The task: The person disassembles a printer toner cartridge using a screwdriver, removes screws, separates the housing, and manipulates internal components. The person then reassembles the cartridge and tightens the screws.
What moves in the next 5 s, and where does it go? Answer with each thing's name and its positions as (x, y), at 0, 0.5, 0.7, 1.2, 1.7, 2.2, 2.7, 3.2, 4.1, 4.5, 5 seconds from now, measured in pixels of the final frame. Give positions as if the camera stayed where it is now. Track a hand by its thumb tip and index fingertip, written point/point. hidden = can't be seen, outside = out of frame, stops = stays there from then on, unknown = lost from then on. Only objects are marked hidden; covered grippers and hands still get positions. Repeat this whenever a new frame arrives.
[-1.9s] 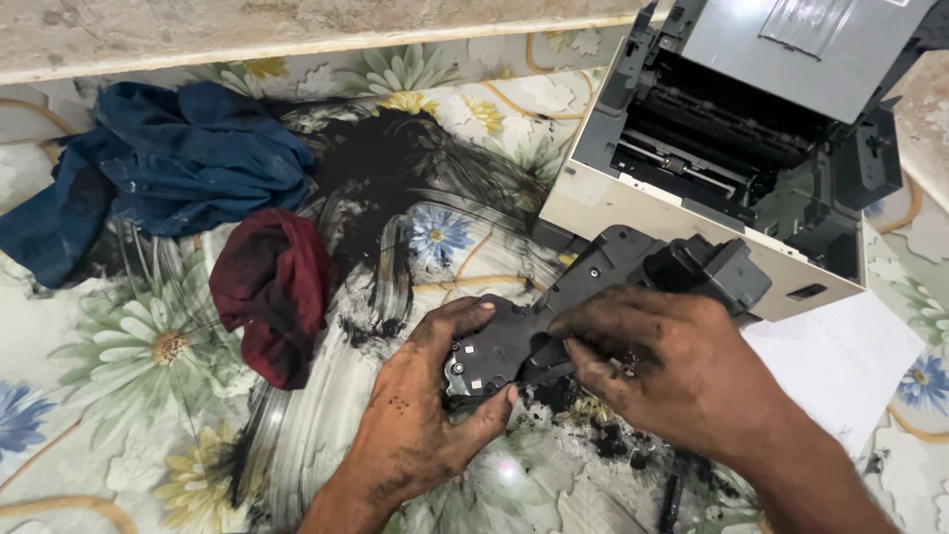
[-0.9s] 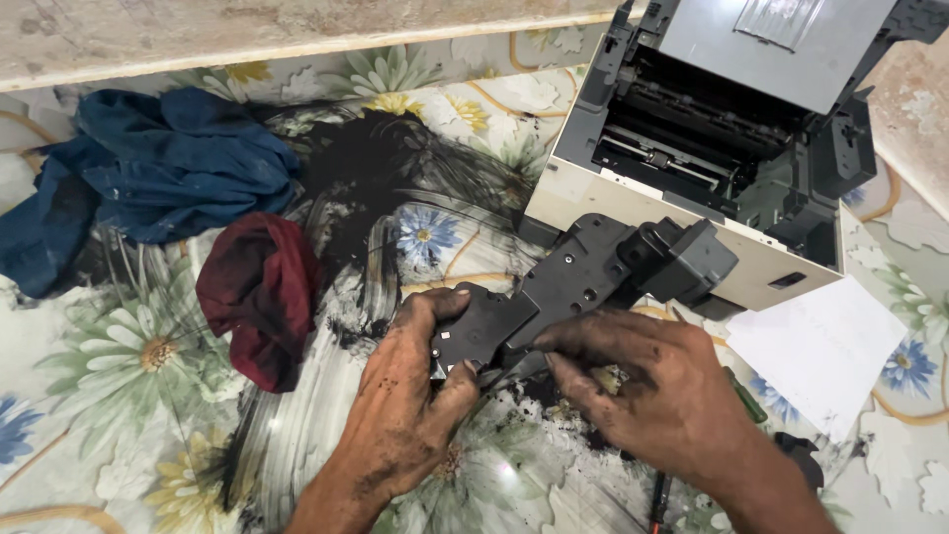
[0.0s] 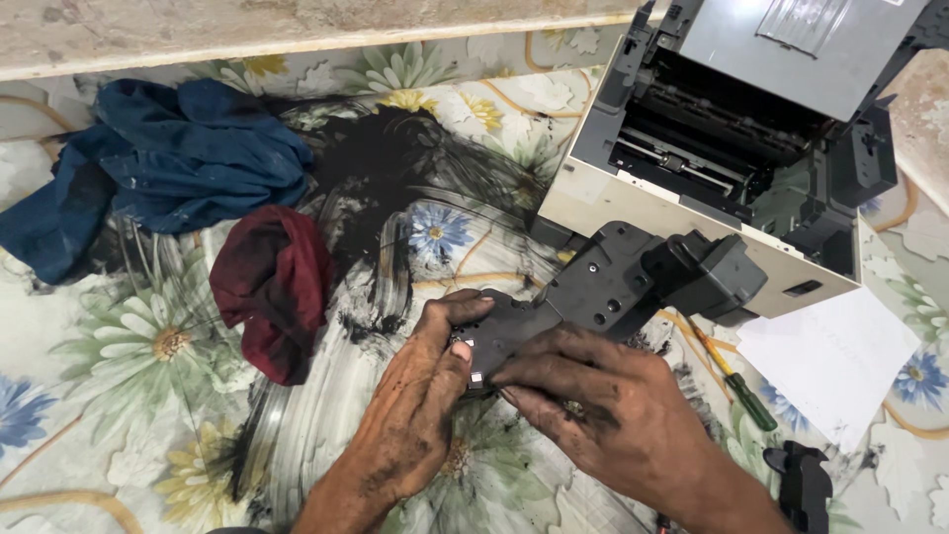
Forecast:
black toner cartridge: (598, 297) (596, 297) (596, 297) (598, 297) (600, 297) (601, 297) (601, 298) (599, 304) (605, 311) (572, 310) (563, 311)
black and orange screwdriver: (663, 524) (663, 524) (663, 524) (663, 524) (663, 524) (663, 524) (663, 524) (663, 524) (734, 365) (599, 326) (582, 332)
small silver screw: hidden hidden hidden hidden hidden (492, 382) (496, 382) (494, 382) (499, 385) (497, 386) (487, 404)
left hand: (455, 344)/(478, 309) (454, 343)/(475, 315) (454, 343)/(477, 310) (457, 348)/(475, 310) (477, 391)/(482, 312) (498, 403)/(485, 307) stops
right hand: (512, 406)/(504, 376) (511, 407)/(493, 378) (504, 407)/(485, 379) (507, 404)/(496, 379) (515, 410)/(500, 386) (518, 411)/(499, 381) (524, 402)/(510, 371) (688, 463)/(698, 452) (723, 383)/(832, 275) (597, 345)/(681, 229) (587, 355)/(655, 243)

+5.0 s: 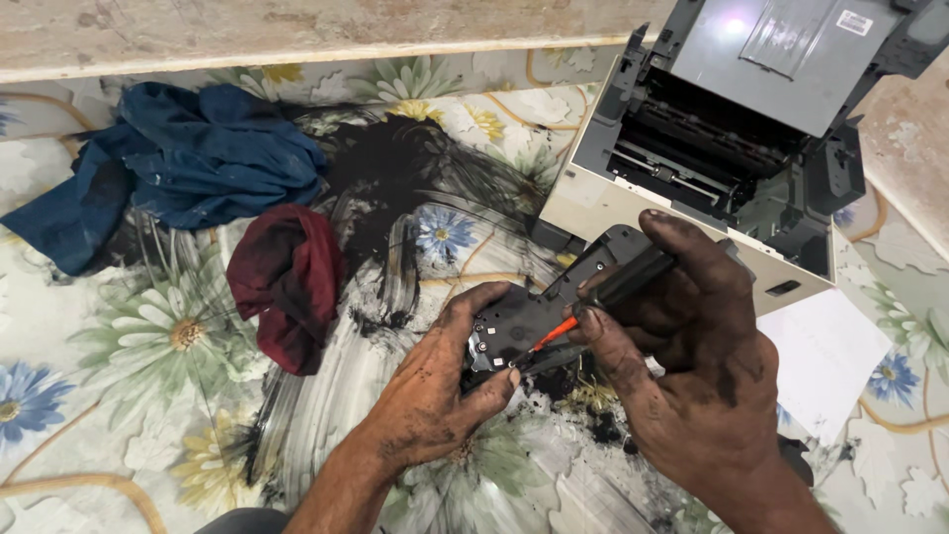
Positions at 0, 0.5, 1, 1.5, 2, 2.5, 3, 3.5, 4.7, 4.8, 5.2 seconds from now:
black toner cartridge: (571, 295) (569, 294) (567, 294) (563, 295) (561, 295) (556, 300) (558, 298) (558, 301) (543, 310) stops
black and orange screwdriver: (596, 300) (593, 298) (584, 303) (578, 311) (565, 327) (559, 331) (561, 325) (558, 338) (553, 327) (550, 333) (557, 336)
right hand: (597, 324)/(656, 227) (594, 320)/(657, 224) (601, 313)/(640, 229) (606, 320)/(624, 247) (575, 326)/(595, 273) (572, 330)/(588, 262) (586, 323)/(602, 274) (570, 333)/(594, 281) (575, 319)/(579, 267) (561, 318)/(578, 271) (573, 324)/(585, 277)

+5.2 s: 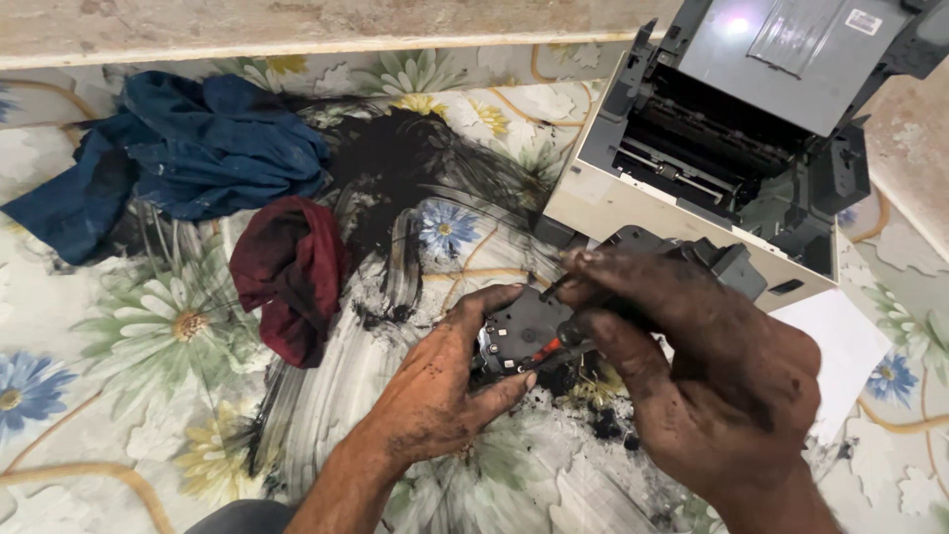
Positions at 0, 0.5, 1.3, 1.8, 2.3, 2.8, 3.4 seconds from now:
right hand: (587, 320)/(601, 273) (607, 323)/(613, 274) (598, 315)/(613, 257) (566, 338)/(604, 283) (576, 319)/(595, 292) (579, 339)/(592, 307) (575, 331)/(584, 271)

